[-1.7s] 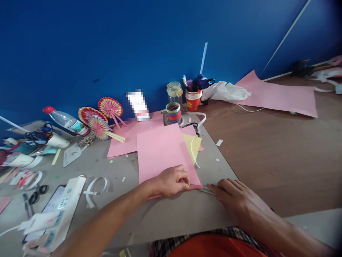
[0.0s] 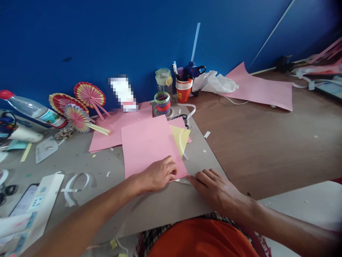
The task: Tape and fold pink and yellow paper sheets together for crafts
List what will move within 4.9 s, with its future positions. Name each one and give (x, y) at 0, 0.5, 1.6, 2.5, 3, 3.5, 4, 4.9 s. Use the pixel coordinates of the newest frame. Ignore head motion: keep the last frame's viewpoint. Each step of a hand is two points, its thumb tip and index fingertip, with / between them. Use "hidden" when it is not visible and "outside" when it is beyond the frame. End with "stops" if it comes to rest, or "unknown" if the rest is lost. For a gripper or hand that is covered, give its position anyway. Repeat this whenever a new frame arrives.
pink paper sheet: (151, 147) (153, 147) (154, 149) (154, 150) (154, 149) (154, 151) (154, 150) (157, 151)
silver utility knife: (187, 181) (183, 184) (181, 186) (178, 189) (176, 189) (188, 189) (194, 173) (193, 170)
left hand: (174, 175)/(175, 178) (173, 176)/(174, 181) (164, 185)/(172, 182) (161, 184)/(174, 184) (161, 184)/(174, 185) (161, 183)/(172, 180) (157, 188)/(165, 181) (161, 187)/(160, 185)
right hand: (201, 186)/(188, 180) (195, 190)/(186, 186) (197, 192)/(185, 187) (195, 195)/(182, 192) (189, 196)/(182, 195) (205, 195)/(189, 189) (207, 179)/(198, 174) (205, 171)/(196, 169)

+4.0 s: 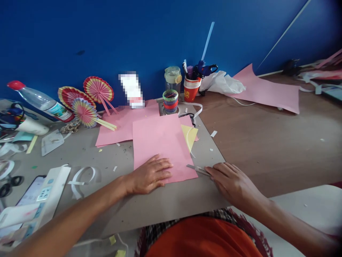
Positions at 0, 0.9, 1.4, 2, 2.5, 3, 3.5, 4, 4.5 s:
narrow pink paper strip: hidden hidden (183, 193) (184, 193) (181, 191) (182, 183) stops
silver utility knife: (202, 171) (201, 167) (204, 167) (189, 179) (176, 183) (180, 178) (180, 181) (180, 183) (181, 185)
left hand: (165, 184)/(172, 177) (169, 183)/(168, 181) (171, 183)/(167, 183) (168, 183)/(167, 183) (169, 183)/(167, 184) (170, 180)/(169, 181) (170, 179)/(168, 181) (160, 184)/(169, 184) (154, 182)/(170, 183)
right hand: (216, 176)/(206, 172) (214, 169)/(204, 166) (213, 171)/(216, 178) (204, 182)/(195, 181) (186, 188)/(177, 184) (188, 185)/(179, 185) (197, 191)/(178, 186) (201, 193)/(179, 184) (199, 190)/(179, 185)

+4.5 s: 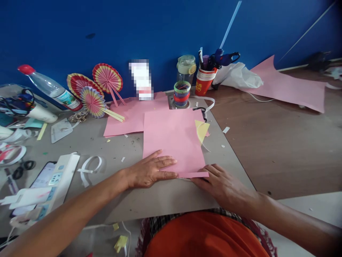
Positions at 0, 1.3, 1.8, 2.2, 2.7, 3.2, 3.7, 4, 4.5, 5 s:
pink paper sheet: (173, 141) (169, 143) (170, 143) (183, 138) (184, 140) (184, 142) (186, 139) (186, 140) (184, 142) (183, 144)
narrow pink paper strip: (191, 175) (190, 172) (190, 169) (196, 165) (195, 163) (202, 171) (200, 167) (199, 168) (200, 173) (199, 173)
silver utility knife: (189, 179) (180, 181) (179, 181) (189, 179) (187, 181) (186, 182) (183, 181) (183, 182) (181, 183) (176, 185)
left hand: (162, 174)/(178, 177) (163, 175)/(177, 178) (163, 176)/(177, 177) (174, 173)/(188, 175) (175, 175)/(187, 176) (175, 175)/(189, 178) (175, 176)/(189, 179) (171, 174)/(189, 175) (162, 176)/(171, 179) (163, 177)/(172, 180)
right hand: (208, 185)/(188, 179) (196, 186)/(181, 180) (196, 187)/(181, 180) (208, 185)/(193, 179) (204, 188)/(189, 182) (199, 192)/(191, 191) (193, 192)/(190, 195) (194, 191)/(190, 195) (195, 193)/(187, 194) (186, 196)/(183, 197)

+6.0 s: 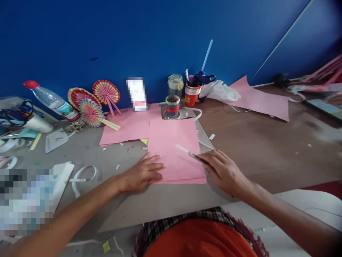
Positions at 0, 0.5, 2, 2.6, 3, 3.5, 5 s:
narrow pink paper strip: (179, 181) (180, 183) (154, 132) (163, 139) (162, 142) (167, 144) (167, 146)
silver utility knife: (192, 155) (173, 140) (167, 134) (166, 136) (165, 131) stops
left hand: (154, 177)/(163, 179) (164, 176)/(169, 178) (152, 135)/(154, 139) (163, 138)/(166, 136) (168, 139)/(169, 143) (170, 142)/(169, 146) (171, 146)/(173, 146)
right hand: (205, 165)/(195, 159) (179, 146)/(178, 143) (170, 129)/(169, 133) (168, 138)/(164, 138) (167, 130)/(165, 134) (173, 131)/(166, 128) (172, 136)/(171, 140)

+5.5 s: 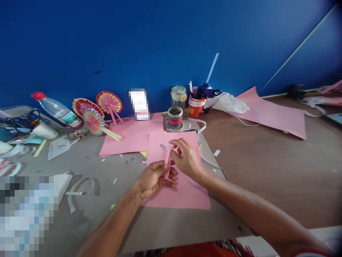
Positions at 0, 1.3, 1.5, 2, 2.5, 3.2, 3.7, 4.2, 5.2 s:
silver utility knife: (166, 148) (170, 147) (170, 147) (171, 147) (170, 148) (170, 148) (172, 146) (170, 146) (175, 146)
right hand: (174, 151)/(168, 147) (170, 145)/(171, 153) (171, 145)/(170, 152) (170, 146)/(171, 153) (171, 146)/(172, 153) (169, 148)/(172, 154) (174, 144)/(172, 151) (168, 145)/(170, 154) (171, 146)/(171, 151)

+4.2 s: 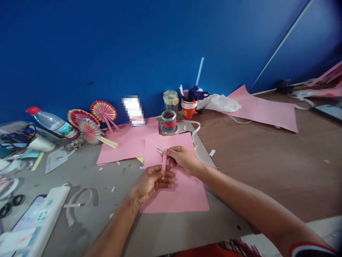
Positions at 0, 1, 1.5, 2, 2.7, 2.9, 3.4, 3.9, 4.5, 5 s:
pink paper sheet: (173, 172) (173, 172) (173, 172) (173, 172) (173, 172) (173, 172) (173, 172) (156, 182) (154, 188) (154, 188)
narrow pink paper strip: (164, 164) (165, 165) (168, 163) (160, 165) (149, 161) (147, 160) (148, 162) (149, 163) (162, 168) (161, 168)
silver utility knife: (161, 151) (164, 152) (171, 151) (168, 149) (177, 162) (195, 154) (205, 149) (213, 163) stops
black-handled scissors: (189, 133) (189, 133) (189, 133) (189, 133) (189, 133) (189, 133) (189, 133) (189, 133) (182, 137) (180, 138)
left hand: (169, 170)/(171, 170) (169, 169)/(171, 171) (165, 168)/(169, 168) (161, 165)/(160, 170) (149, 158)/(151, 164) (148, 157)/(150, 163) (149, 159)/(151, 164) (150, 161)/(152, 166) (163, 167)/(161, 174) (163, 167)/(162, 174)
right hand: (162, 149)/(165, 158) (165, 150)/(165, 156) (167, 144)/(167, 151) (163, 149)/(158, 141) (189, 167)/(182, 162) (202, 160)/(195, 155) (204, 157)/(202, 151) (181, 160)/(178, 144) (188, 142)/(184, 138) (187, 142)/(180, 137)

